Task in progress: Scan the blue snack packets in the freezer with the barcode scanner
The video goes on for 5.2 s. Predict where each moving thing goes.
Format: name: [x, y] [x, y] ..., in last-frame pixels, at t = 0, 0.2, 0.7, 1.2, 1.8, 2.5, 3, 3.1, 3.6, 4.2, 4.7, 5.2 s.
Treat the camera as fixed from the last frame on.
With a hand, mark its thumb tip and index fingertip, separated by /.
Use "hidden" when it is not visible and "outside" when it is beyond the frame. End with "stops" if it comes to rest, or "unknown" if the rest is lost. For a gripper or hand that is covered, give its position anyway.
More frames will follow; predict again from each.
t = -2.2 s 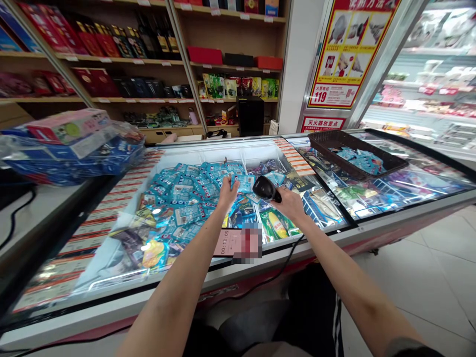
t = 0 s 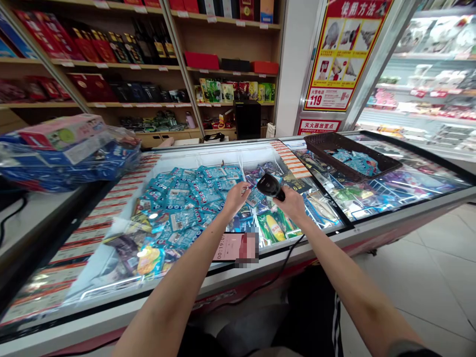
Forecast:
black barcode scanner: [271, 187] [271, 188] [270, 189] [266, 192] [259, 194] [257, 194] [264, 186] [264, 185] [267, 182] [278, 174] [280, 175] [263, 189]
blue snack packet: [254, 193] [255, 187] [238, 187] [238, 184] [235, 184] [235, 184] [227, 180] [227, 179] hidden hidden hidden hidden
blue snack packet: hidden hidden hidden hidden hidden hidden hidden hidden hidden [265, 184] [263, 180] [245, 181]
left hand: [253, 190]/[253, 188] [260, 195]/[257, 181] [240, 180]/[236, 175] [231, 185]/[227, 184] [228, 186]/[227, 184] [228, 186]/[227, 184] [226, 183]/[221, 175] [226, 184]/[218, 172] [241, 195]/[245, 190] [262, 185]/[259, 177] [264, 187]/[256, 183] [241, 183]/[239, 176]
right hand: [276, 197]/[279, 193] [276, 197]/[279, 193] [275, 199]/[278, 194] [272, 202]/[274, 195] [266, 204]/[268, 195] [264, 204]/[267, 195] [270, 197]/[274, 193] [271, 196]/[274, 191] [272, 191]/[276, 187] [280, 182]/[285, 180] [282, 184]/[287, 181] [270, 197]/[271, 189]

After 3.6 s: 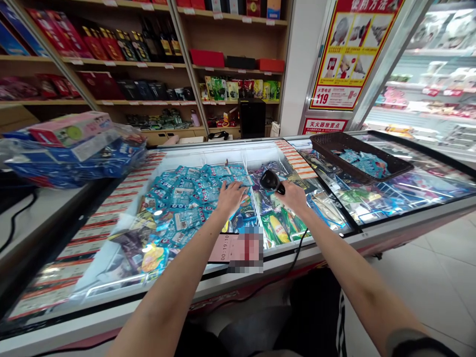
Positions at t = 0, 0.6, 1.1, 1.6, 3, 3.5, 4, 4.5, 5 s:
black barcode scanner: [272, 182] [284, 174] [286, 175] [269, 189] [266, 188] [282, 178] [285, 177] [287, 179] [278, 182]
blue snack packet: hidden [270, 184] [268, 180] [250, 180] [248, 181] [248, 178] hidden hidden hidden
blue snack packet: hidden hidden hidden [281, 181] hidden hidden hidden [275, 186] [249, 175]
left hand: [246, 195]/[250, 190] [267, 185]/[264, 177] [269, 187]/[260, 182] [246, 183]/[244, 176] [245, 184]/[244, 177] [243, 180]/[240, 171] [267, 183]/[264, 182] [275, 187]/[269, 183] [239, 178]/[236, 171]
right hand: [278, 192]/[281, 187] [286, 183]/[291, 181] [288, 184]/[293, 181] [275, 198]/[277, 189] [273, 197]/[276, 190] [285, 188]/[289, 183] [288, 187]/[293, 184] [290, 189]/[294, 185] [283, 192]/[286, 187]

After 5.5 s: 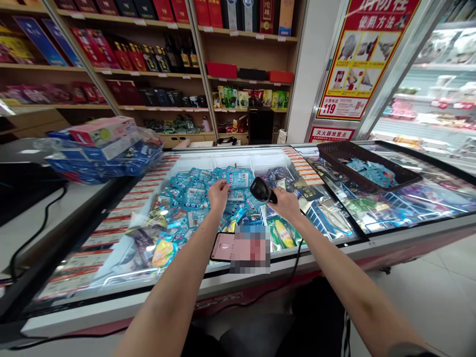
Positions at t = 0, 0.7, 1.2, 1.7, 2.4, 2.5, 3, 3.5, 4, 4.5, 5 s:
black barcode scanner: [263, 191] [259, 190] [258, 191] [267, 191] [285, 193] [285, 194] [289, 200] stops
left hand: [229, 184]/[227, 180] [229, 185]/[228, 181] [230, 185]/[228, 181] [227, 185]/[226, 181] [231, 189]/[233, 186] [233, 190]/[235, 184] [243, 200]/[227, 175] [222, 192]/[233, 198] [193, 185]/[211, 210] [210, 233]/[210, 212] [205, 211]/[197, 196]
right hand: [269, 200]/[271, 193] [265, 199]/[267, 192] [264, 200]/[266, 192] [271, 199]/[275, 193] [284, 201]/[290, 193] [284, 202]/[291, 193] [264, 198]/[272, 174] [255, 181]/[252, 197] [272, 167]/[262, 192] [235, 208]/[246, 186] [215, 197]/[226, 178]

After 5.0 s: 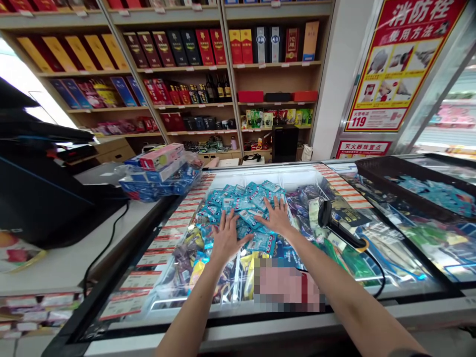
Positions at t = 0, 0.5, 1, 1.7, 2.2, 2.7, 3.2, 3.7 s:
black barcode scanner: [336, 225] [336, 225] [330, 221] [271, 210] [271, 195] [278, 197] [283, 201] [286, 204]
blue snack packet: hidden hidden hidden hidden [288, 208] [304, 201] stops
left hand: [249, 233]/[240, 216] [258, 240]/[256, 219] [257, 227]/[255, 213] [278, 210]/[276, 209] [276, 207]/[271, 206] [283, 208]/[277, 209] [286, 211]/[280, 208] [288, 214]/[281, 213]
right hand: [257, 218]/[266, 198] [279, 217]/[282, 202] [330, 233]/[338, 218] [283, 216]/[278, 207] [284, 213]/[294, 207] [303, 203]/[305, 200] [307, 201]/[304, 199] [306, 202]/[309, 192]

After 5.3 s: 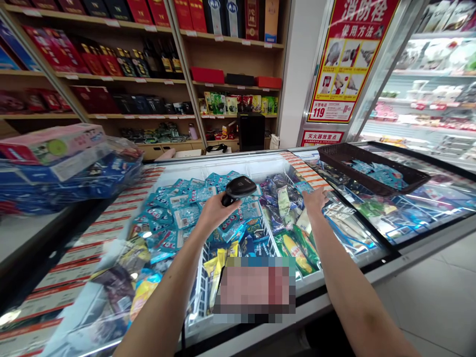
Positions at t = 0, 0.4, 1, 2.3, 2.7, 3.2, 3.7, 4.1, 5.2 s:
black barcode scanner: [237, 190] [232, 188] [236, 190] [246, 196] [246, 195] [245, 195] [241, 192] [237, 189] [244, 194]
blue snack packet: hidden [253, 202] [255, 200] [271, 189] [271, 189] [271, 190] [295, 186] stops

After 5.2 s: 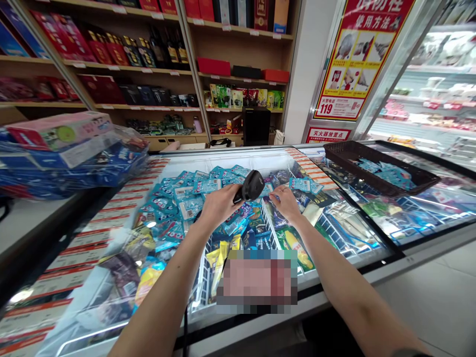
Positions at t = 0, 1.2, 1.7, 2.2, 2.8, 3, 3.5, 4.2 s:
black barcode scanner: [249, 187] [252, 199] [254, 199] [263, 205] [262, 203] [262, 203] [259, 201] [244, 198]
blue snack packet: [266, 190] [268, 194] [275, 187] [273, 186] [270, 185] [270, 184] [277, 183] [300, 184]
left hand: [243, 201]/[242, 190] [242, 208]/[245, 200] [244, 210]/[248, 198] [252, 214]/[255, 205] [252, 213]/[254, 204] [251, 212]/[254, 203] [249, 212]/[252, 202] [237, 210]/[237, 198]
right hand: [271, 195]/[270, 194] [269, 197]/[273, 191] [280, 189]/[283, 182] [282, 187]/[282, 185] [280, 187]/[280, 188] [280, 187]/[280, 188] [288, 185]/[289, 180] [298, 191]/[300, 185]

